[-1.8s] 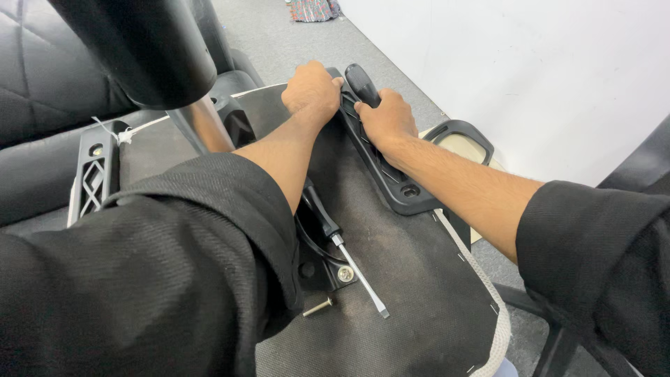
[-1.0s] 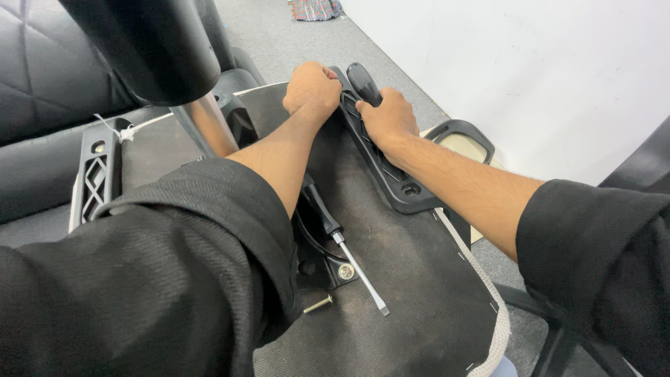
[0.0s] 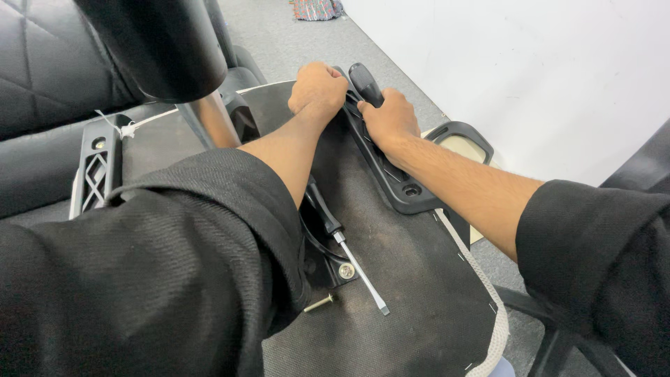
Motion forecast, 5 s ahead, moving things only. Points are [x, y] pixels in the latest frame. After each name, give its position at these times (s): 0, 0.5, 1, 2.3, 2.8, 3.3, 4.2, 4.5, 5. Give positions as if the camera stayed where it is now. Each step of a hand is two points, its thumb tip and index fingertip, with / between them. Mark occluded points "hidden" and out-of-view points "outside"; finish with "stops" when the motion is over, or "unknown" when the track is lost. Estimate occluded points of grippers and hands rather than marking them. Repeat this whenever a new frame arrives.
black plastic loop armrest: [387, 173] [388, 173] [387, 171] [387, 169] [387, 170] [387, 162] [348, 141] [348, 141] [366, 166]
black-handled Phillips screwdriver: [372, 96] [371, 96] [370, 96] [370, 94] [371, 95] [374, 92] [377, 209] [353, 183] [353, 183]
left hand: [336, 84]/[339, 82] [342, 82]/[331, 70] [345, 78]/[325, 83] [340, 74]/[326, 81] [346, 75]/[333, 73] [345, 111]/[333, 107] [335, 216]/[325, 214] [354, 244]/[330, 220] [398, 256]/[379, 223]
right hand: [361, 104]/[374, 108] [361, 104]/[373, 107] [360, 102]/[377, 103] [362, 101]/[374, 106] [360, 102]/[375, 102] [364, 101]/[379, 103] [343, 199]/[368, 208] [382, 187]/[385, 175] [403, 238]/[411, 183]

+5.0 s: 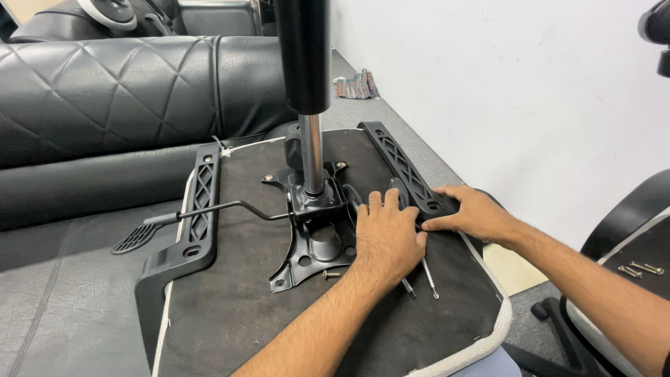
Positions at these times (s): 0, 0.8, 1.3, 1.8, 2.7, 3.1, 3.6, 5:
black plastic loop armrest: [404, 171] [476, 184] [527, 167] [565, 125] [574, 323] hidden hidden outside
left hand: [423, 233]/[410, 211] [404, 231]/[394, 198] [403, 231]/[396, 202] [403, 232]/[394, 200] [324, 216]/[310, 257] [152, 301]/[174, 338] outside/[31, 361] [5, 234]/[34, 232]
right hand: [426, 230]/[433, 197] [457, 182]/[473, 161] [551, 109]/[558, 98] [628, 28]/[640, 39] outside [625, 285]/[616, 272] outside/[412, 306] [102, 154]/[128, 163]

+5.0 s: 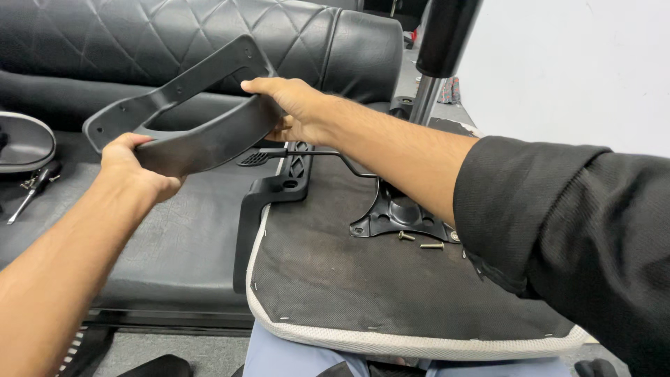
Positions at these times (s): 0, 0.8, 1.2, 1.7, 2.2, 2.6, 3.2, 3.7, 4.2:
black plastic loop armrest: hidden [194, 135] [208, 169] [215, 195] stops
black-handled Phillips screwdriver: [465, 188] [465, 188] [465, 188] [465, 188] [465, 188] [468, 200] [499, 144] [525, 168] [409, 156]
left hand: [145, 136]/[161, 142] [167, 159]/[178, 171] [173, 186]/[183, 205] [196, 136]/[207, 137] [372, 129]/[367, 114] [433, 183]/[419, 149] [423, 185]/[407, 147] [431, 173]/[410, 148] [377, 178]/[388, 163]
right hand: [244, 84]/[252, 100] [249, 112]/[255, 94] [270, 117]/[275, 98] [323, 135]/[318, 133] [471, 160]/[487, 166] [466, 190]/[478, 201] [523, 124]/[515, 131] [562, 150]/[558, 158] [434, 149]/[439, 139]

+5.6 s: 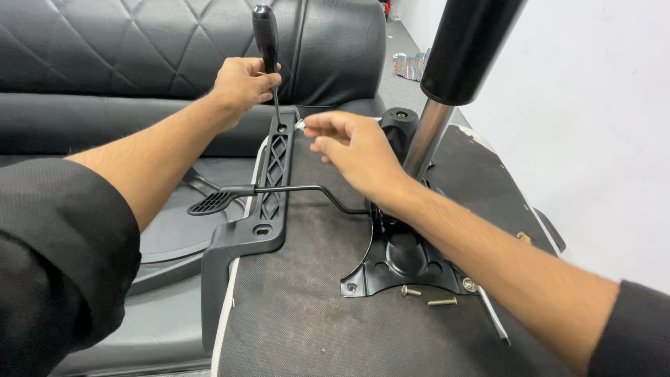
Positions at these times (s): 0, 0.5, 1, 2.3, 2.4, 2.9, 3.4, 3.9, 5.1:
right hand: [321, 142]/[309, 123] [387, 200]/[373, 190] [373, 193]/[359, 185] [304, 178]/[310, 159] [304, 178]/[310, 159] [307, 179]/[311, 160] [305, 180]/[309, 160] [309, 174]/[311, 159] [298, 193]/[324, 206]

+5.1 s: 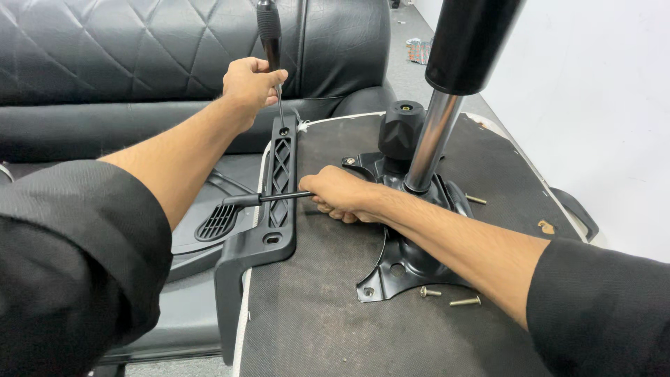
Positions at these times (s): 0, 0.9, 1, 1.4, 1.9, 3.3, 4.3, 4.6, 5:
black-handled Phillips screwdriver: [274, 65] [266, 69] [271, 69] [264, 68] [266, 65] [278, 68] [288, 67] stops
left hand: [283, 76]/[276, 75] [279, 80]/[266, 79] [282, 80]/[268, 81] [279, 74]/[255, 78] [287, 74]/[272, 78] [283, 92]/[285, 89] [293, 102]/[281, 106] [291, 102]/[290, 102] [289, 104]/[290, 99]
right hand: [303, 187]/[329, 198] [299, 179]/[322, 196] [300, 179]/[322, 196] [302, 181]/[323, 198] [289, 64]/[310, 52] [279, 76]/[283, 52] [274, 76]/[283, 66] [276, 71]/[285, 52] [278, 71]/[287, 53]

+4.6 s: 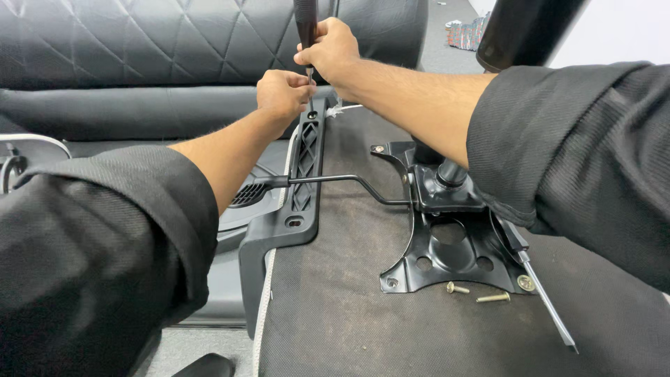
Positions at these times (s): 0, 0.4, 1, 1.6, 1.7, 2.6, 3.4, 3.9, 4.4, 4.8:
left hand: [314, 89]/[313, 89] [312, 92]/[313, 86] [313, 93]/[311, 89] [317, 98]/[304, 100] [318, 99]/[303, 101] [310, 104]/[303, 106] [319, 103]/[301, 106] [314, 101]/[314, 94] [315, 108]/[313, 97] [318, 105]/[304, 109]

